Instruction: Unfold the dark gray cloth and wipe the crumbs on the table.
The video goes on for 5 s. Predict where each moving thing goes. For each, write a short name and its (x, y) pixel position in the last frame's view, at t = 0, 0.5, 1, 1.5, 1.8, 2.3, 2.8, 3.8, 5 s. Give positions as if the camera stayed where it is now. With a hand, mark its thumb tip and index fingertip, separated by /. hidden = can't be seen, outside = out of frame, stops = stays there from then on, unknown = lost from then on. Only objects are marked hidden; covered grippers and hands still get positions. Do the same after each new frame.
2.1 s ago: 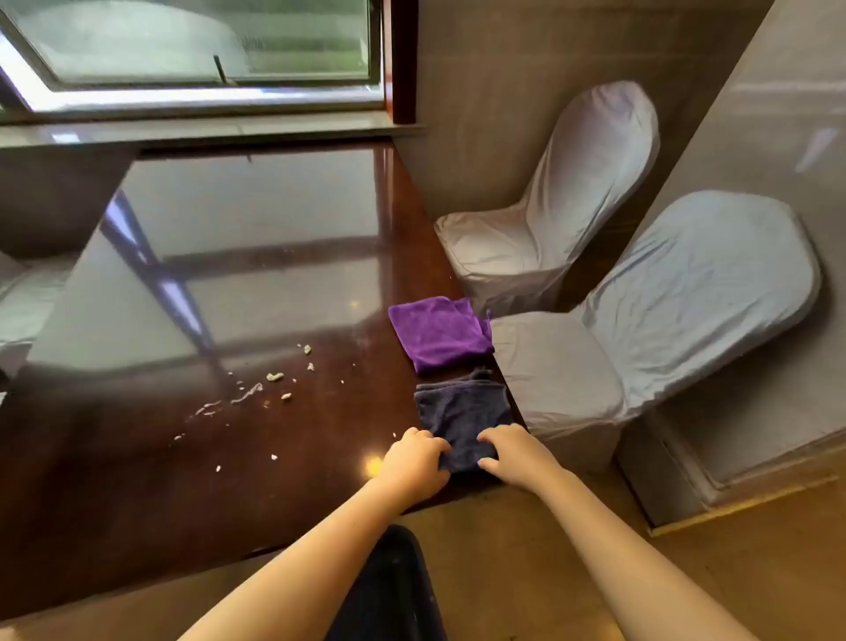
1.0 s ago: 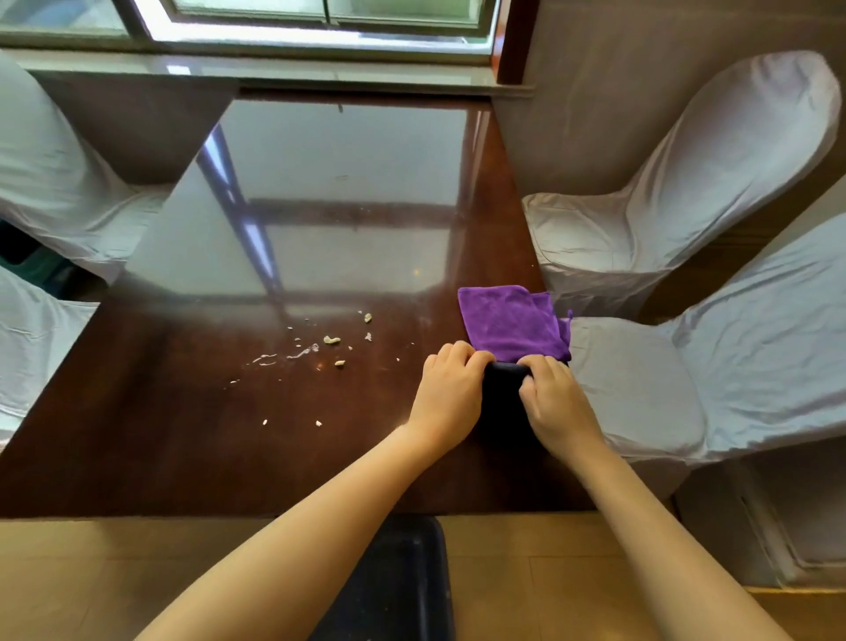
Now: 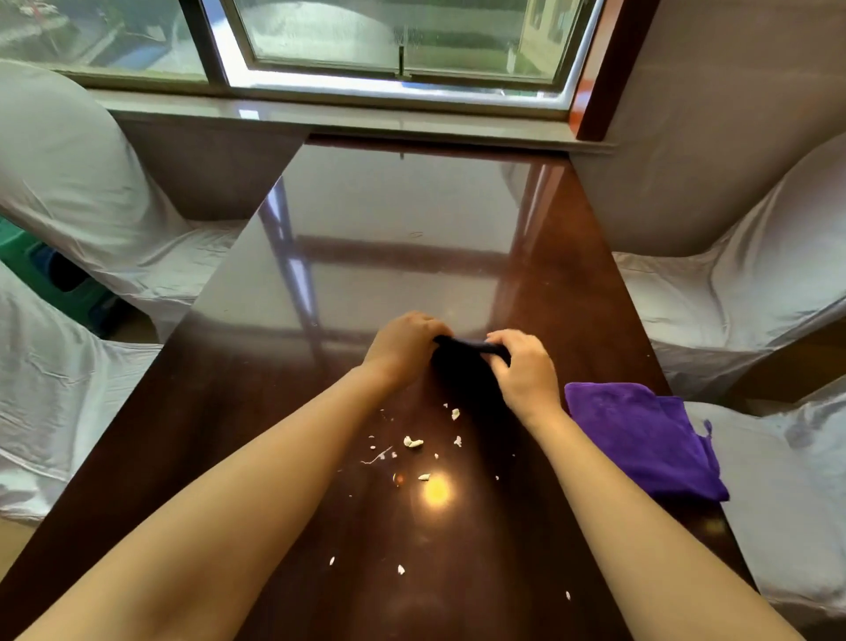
dark gray cloth: (468, 370) (459, 390) (455, 401) (409, 399) (369, 429) (347, 542) outside outside (509, 504)
left hand: (433, 336)/(450, 331) (414, 417)/(427, 408) (281, 420)/(281, 387) (262, 450)/(254, 412) (250, 477)/(238, 436) (250, 502)/(242, 460) (258, 521)/(246, 479) (267, 525)/(254, 479) (326, 539)/(306, 490)
right hand: (491, 352)/(489, 341) (456, 436)/(455, 409) (427, 406)/(443, 368) (377, 407)/(388, 366) (342, 444)/(341, 398) (327, 573)/(312, 509) outside/(323, 634) outside (508, 533)/(491, 497)

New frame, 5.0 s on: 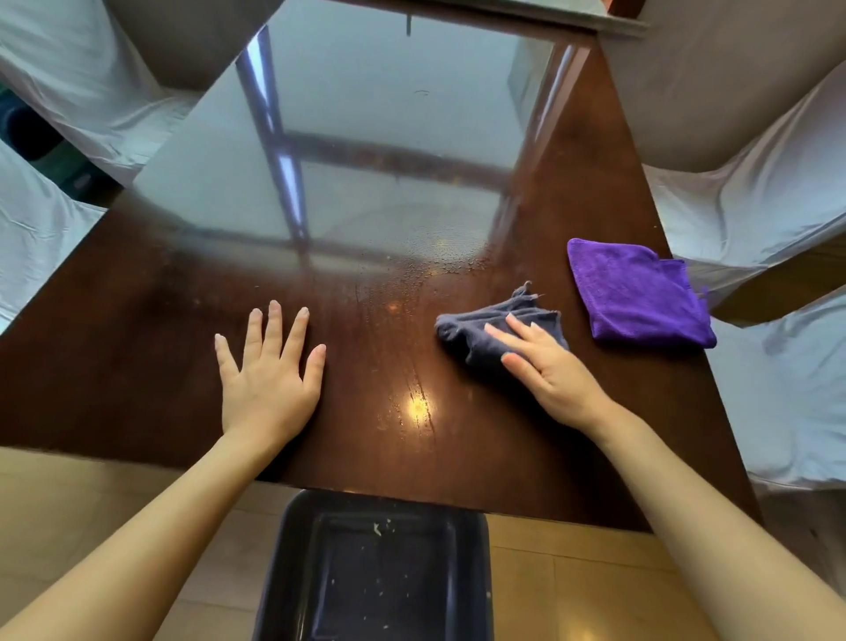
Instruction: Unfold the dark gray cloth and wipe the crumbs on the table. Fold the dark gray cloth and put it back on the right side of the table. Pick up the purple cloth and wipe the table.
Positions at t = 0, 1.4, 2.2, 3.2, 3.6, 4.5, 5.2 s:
dark gray cloth: (502, 338) (367, 564) (624, 380) (666, 430) stops
purple cloth: (638, 295) (638, 295) (638, 295) (638, 295) (631, 294) (487, 246) (358, 238)
left hand: (318, 349)/(297, 306) (329, 364)/(318, 319) (649, 331)/(646, 327) (645, 340)/(640, 330) (338, 279)/(318, 240) (285, 301)/(256, 263) (286, 301)/(255, 261)
right hand: (501, 355)/(486, 325) (362, 527)/(341, 547) (668, 425)/(654, 377) (688, 353)/(689, 318) (596, 301)/(602, 265) (435, 250)/(446, 216) (312, 239)/(322, 206)

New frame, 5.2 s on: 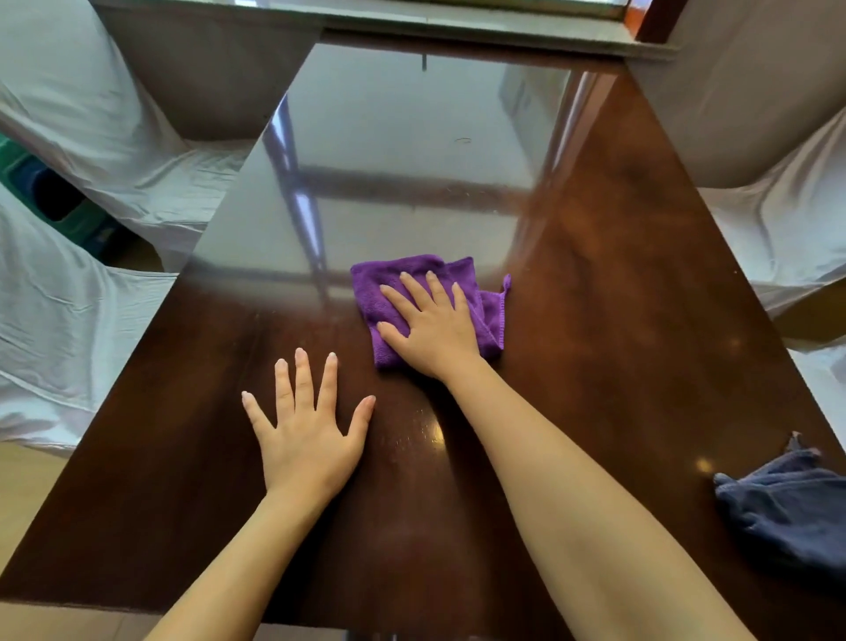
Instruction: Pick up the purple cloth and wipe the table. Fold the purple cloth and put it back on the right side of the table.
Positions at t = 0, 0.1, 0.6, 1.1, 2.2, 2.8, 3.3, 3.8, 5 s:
purple cloth: (426, 312) (454, 321) (602, 401) (613, 551) (388, 372) (452, 568) (531, 615) (556, 595) (798, 315)
left hand: (367, 398)/(326, 352) (367, 399)/(327, 352) (362, 407)/(321, 360) (331, 475)/(294, 419) (313, 482)/(282, 416) (315, 481)/(282, 416) outside/(501, 574) outside/(555, 614) (772, 307)/(785, 293)
right hand: (381, 319)/(386, 280) (409, 327)/(415, 288) (549, 399)/(563, 357) (539, 566)/(554, 484) (335, 398)/(335, 346) (382, 617)/(390, 523) outside/(476, 584) outside/(611, 616) (832, 314)/(816, 293)

